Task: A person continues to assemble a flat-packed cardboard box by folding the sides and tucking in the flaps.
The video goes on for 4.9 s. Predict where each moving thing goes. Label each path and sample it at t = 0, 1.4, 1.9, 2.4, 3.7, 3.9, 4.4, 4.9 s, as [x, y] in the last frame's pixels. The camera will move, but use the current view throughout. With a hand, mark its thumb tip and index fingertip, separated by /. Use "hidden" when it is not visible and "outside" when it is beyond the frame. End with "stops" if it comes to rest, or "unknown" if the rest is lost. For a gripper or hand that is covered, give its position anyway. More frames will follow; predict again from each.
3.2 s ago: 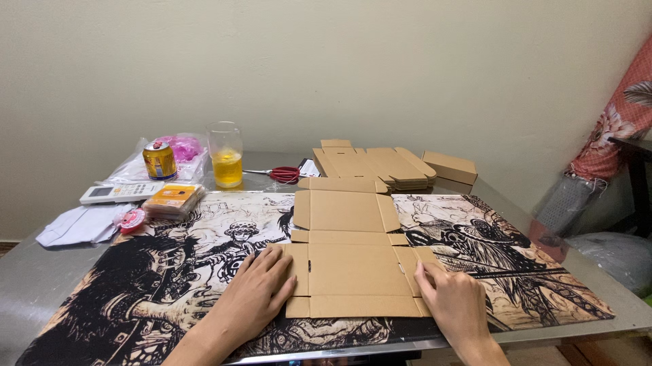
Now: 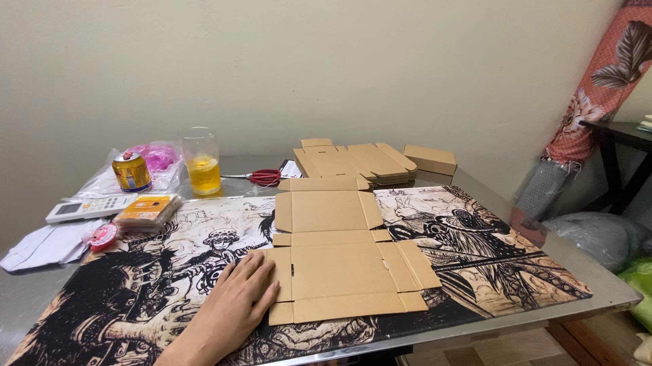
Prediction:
left hand: [278, 287]/[276, 270] [277, 288]/[275, 271] [280, 291]/[277, 278] [283, 291]/[280, 279] [282, 290]/[255, 255] [277, 286]/[252, 256] [274, 286]/[256, 247] [274, 287]/[263, 255]

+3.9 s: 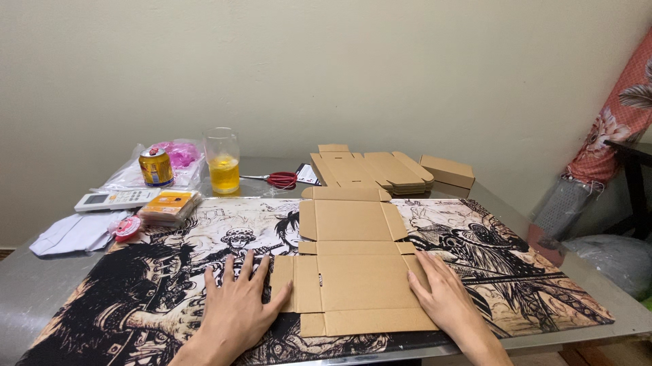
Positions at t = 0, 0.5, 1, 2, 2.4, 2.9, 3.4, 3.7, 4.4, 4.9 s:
flat brown cardboard box blank: [358, 262] [358, 263] [358, 262] [358, 264] [356, 266] [358, 267] [357, 266] [356, 267] [344, 286] [337, 292]
left hand: [290, 287]/[267, 255] [288, 286]/[272, 247] [288, 287]/[278, 254] [296, 293]/[296, 262] [293, 291]/[298, 269] [293, 289]/[296, 272] [297, 306]/[298, 271] [302, 294]/[293, 282] [307, 295]/[289, 289] [325, 313]/[318, 294]
right hand: [409, 276]/[417, 251] [409, 276]/[416, 253] [409, 275]/[417, 253] [406, 280]/[406, 256] [409, 280]/[415, 255] [429, 278]/[425, 257] [432, 292]/[425, 256] [429, 303]/[422, 258] [382, 296]/[379, 269] [386, 292]/[380, 274]

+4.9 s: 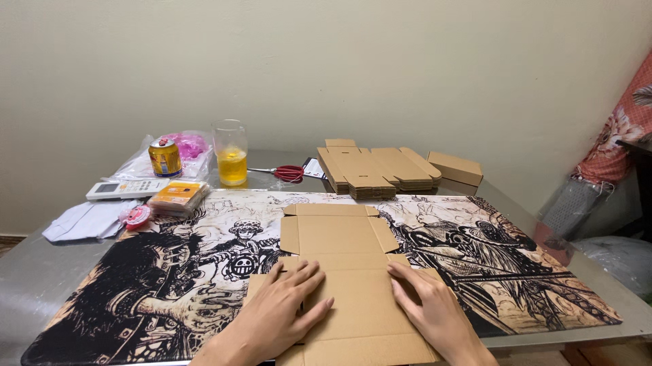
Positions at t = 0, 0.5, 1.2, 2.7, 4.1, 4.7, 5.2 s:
left hand: [332, 305]/[325, 286] [345, 331]/[336, 296] [346, 343]/[339, 288] [348, 339]/[343, 278] [347, 338]/[344, 277] [354, 345]/[347, 273] [358, 335]/[358, 274]
right hand: [392, 287]/[387, 269] [371, 307]/[368, 277] [364, 337]/[355, 279] [348, 337]/[344, 273] [348, 336]/[341, 276] [351, 333]/[350, 269] [365, 333]/[364, 272]

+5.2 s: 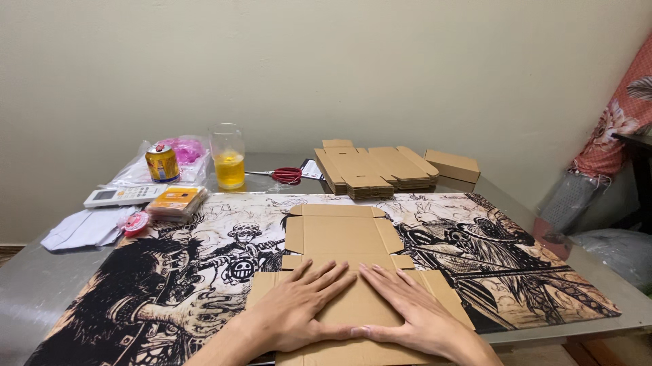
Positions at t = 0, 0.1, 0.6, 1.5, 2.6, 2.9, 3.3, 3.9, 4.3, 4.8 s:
flat brown cardboard box blank: [349, 287] [350, 287] [349, 287] [348, 282] [348, 280] [348, 279] [347, 277] [346, 268] stops
left hand: [357, 334]/[356, 274] [358, 335]/[356, 272] [339, 316]/[331, 268] [325, 301]/[309, 259] [325, 297]/[308, 264] [327, 298]/[309, 262] [326, 297]/[308, 264] [324, 300]/[316, 273] [326, 302]/[327, 277] [314, 298]/[326, 280]
right hand: [365, 332]/[362, 271] [365, 333]/[363, 271] [362, 331]/[365, 265] [389, 282]/[396, 251] [393, 286]/[390, 258] [394, 286]/[390, 260] [394, 285]/[390, 266] [389, 281]/[384, 274] [386, 293]/[378, 273] [385, 293]/[377, 277]

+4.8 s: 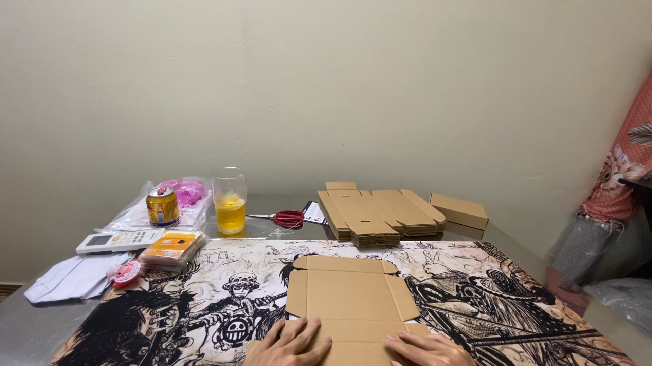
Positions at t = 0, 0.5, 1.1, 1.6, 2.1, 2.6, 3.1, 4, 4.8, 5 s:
flat brown cardboard box blank: [351, 328] [353, 333] [356, 362] outside outside stops
left hand: [315, 364]/[329, 341] outside/[338, 343] outside/[356, 350] outside/[358, 356] outside/[359, 354] outside/[359, 351] outside/[359, 351] outside/[359, 352] outside/[362, 343] outside/[360, 341]
right hand: [395, 361]/[386, 341] outside/[378, 344] outside/[356, 341] outside/[354, 352] outside/[355, 351] outside/[355, 351] outside/[355, 353] outside/[356, 351] outside/[351, 337] outside/[355, 336]

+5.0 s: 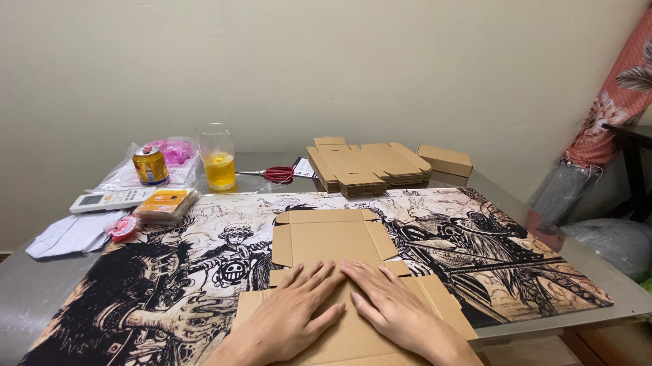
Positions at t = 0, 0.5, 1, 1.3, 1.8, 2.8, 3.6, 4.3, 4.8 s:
right hand: [352, 298]/[341, 268] [351, 299]/[339, 266] [348, 291]/[337, 264] [347, 291]/[336, 267] [347, 291]/[337, 266] [364, 280]/[359, 266] stops

